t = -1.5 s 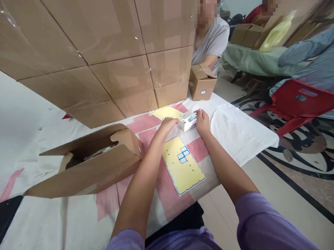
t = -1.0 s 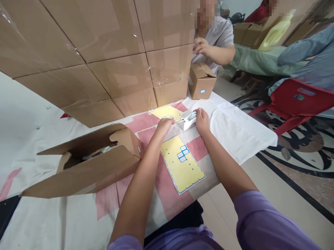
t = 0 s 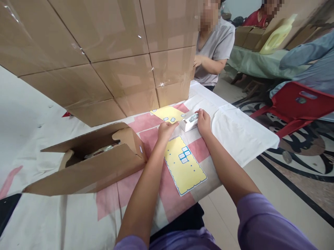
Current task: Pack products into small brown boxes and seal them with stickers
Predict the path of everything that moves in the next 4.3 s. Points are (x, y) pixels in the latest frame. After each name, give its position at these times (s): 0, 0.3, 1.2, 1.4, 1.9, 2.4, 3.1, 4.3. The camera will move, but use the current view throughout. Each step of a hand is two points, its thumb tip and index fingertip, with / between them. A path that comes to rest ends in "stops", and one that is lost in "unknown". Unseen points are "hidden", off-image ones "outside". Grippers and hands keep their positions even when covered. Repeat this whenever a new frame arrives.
small brown cardboard box: (93, 161) (93, 161) (93, 161) (93, 161) (93, 161) (93, 161) (93, 161) (93, 168)
strip of clear tape: (179, 123) (178, 121) (181, 122) (181, 121) (179, 122) (177, 126) (184, 124) (53, 170)
left hand: (179, 122)/(168, 129) (177, 119)/(166, 126) (181, 120)/(171, 123) (180, 120)/(172, 123) (179, 121)/(170, 123) (178, 125)/(175, 129) (173, 138)/(163, 149) (88, 153)/(75, 133)
right hand: (201, 107)/(195, 115) (201, 107)/(195, 115) (201, 107)/(195, 114) (201, 107)/(195, 114) (201, 107)/(195, 114) (201, 108)/(195, 114) (202, 105)/(196, 106) (41, 171)/(67, 170)

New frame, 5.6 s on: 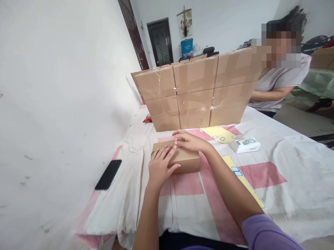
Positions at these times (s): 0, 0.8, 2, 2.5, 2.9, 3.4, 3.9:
left hand: (179, 163)/(176, 147) (179, 163)/(180, 153) (179, 163)/(180, 154) (179, 163)/(180, 153) (179, 163)/(181, 154) (180, 163)/(182, 153) (180, 164)/(183, 157)
right hand: (175, 143)/(177, 146) (176, 144)/(181, 146) (179, 140)/(182, 140) (176, 148)/(178, 142) stops

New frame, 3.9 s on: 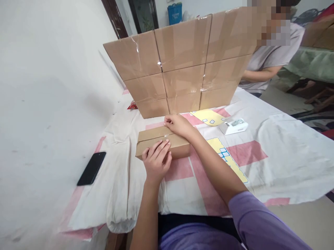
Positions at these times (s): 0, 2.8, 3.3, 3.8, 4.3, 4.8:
left hand: (168, 152)/(172, 144) (168, 161)/(172, 162) (168, 161)/(172, 162) (168, 161)/(172, 162) (169, 160)/(174, 161) (170, 159)/(175, 160)

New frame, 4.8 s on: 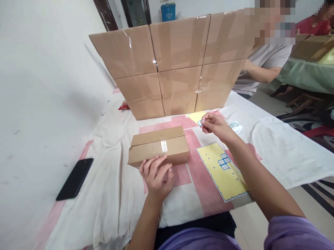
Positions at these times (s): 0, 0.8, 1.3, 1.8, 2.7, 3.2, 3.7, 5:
yellow sticker sheet with blue edging: (222, 170) (211, 151) (208, 146) stops
blue-bordered white sticker: (200, 124) (203, 130) (205, 151) (202, 155) (201, 158) (195, 159) (194, 158) (190, 157)
left hand: (167, 167)/(172, 167) (214, 166)/(207, 152) (205, 151)/(205, 158) (200, 154)/(202, 163) (199, 159)/(199, 166) (194, 158)/(194, 165) (193, 158)/(193, 165) (187, 161)/(185, 168)
right hand: (198, 121)/(203, 122) (204, 128)/(206, 129) (204, 152)/(207, 149) (201, 156)/(202, 153) (200, 159)/(200, 155) (195, 159)/(199, 159) (194, 162)/(196, 162) (193, 157)/(192, 159)

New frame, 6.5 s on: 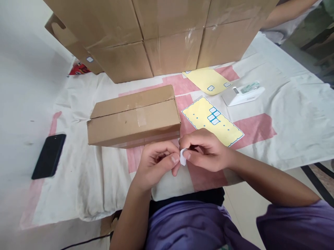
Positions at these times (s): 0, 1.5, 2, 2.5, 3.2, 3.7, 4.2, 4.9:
blue-bordered white sticker: (183, 156) (180, 148) (182, 149) (185, 148) (186, 148) (186, 147) (183, 145) (181, 143)
blue-bordered white sticker: hidden hidden hidden (185, 142) (190, 142) (192, 140) (192, 136) (186, 124)
left hand: (179, 158)/(180, 166) (179, 148)/(176, 157) (180, 147)/(178, 156) (182, 147)/(178, 158) (181, 148)/(179, 159) (180, 148)/(179, 158) (179, 146)/(177, 156) (175, 144)/(176, 154)
right hand: (182, 156)/(190, 161) (181, 155)/(184, 151) (185, 148)/(189, 153) (192, 147)/(196, 152) (195, 143)/(201, 147) (196, 135)/(203, 141) (185, 140)/(195, 135) (188, 125)/(190, 123)

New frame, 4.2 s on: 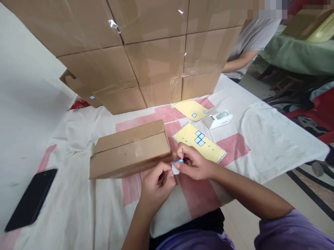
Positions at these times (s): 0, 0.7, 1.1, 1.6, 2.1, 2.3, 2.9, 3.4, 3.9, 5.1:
blue-bordered white sticker: (175, 169) (173, 167) (176, 168) (179, 169) (177, 168) (177, 168) (179, 168) (174, 138) (171, 144) (171, 145)
blue-bordered white sticker: (181, 161) (175, 151) (190, 106) (188, 110) (192, 109) (190, 108) hidden hidden hidden hidden
right hand: (175, 165)/(184, 160) (177, 152)/(178, 150) (188, 108)/(189, 104) (186, 113)/(189, 110) (192, 111)/(194, 110) (196, 107)/(196, 108) (180, 169)/(179, 168) (176, 139)/(176, 140) (175, 148)/(173, 147) (174, 151)/(167, 144)

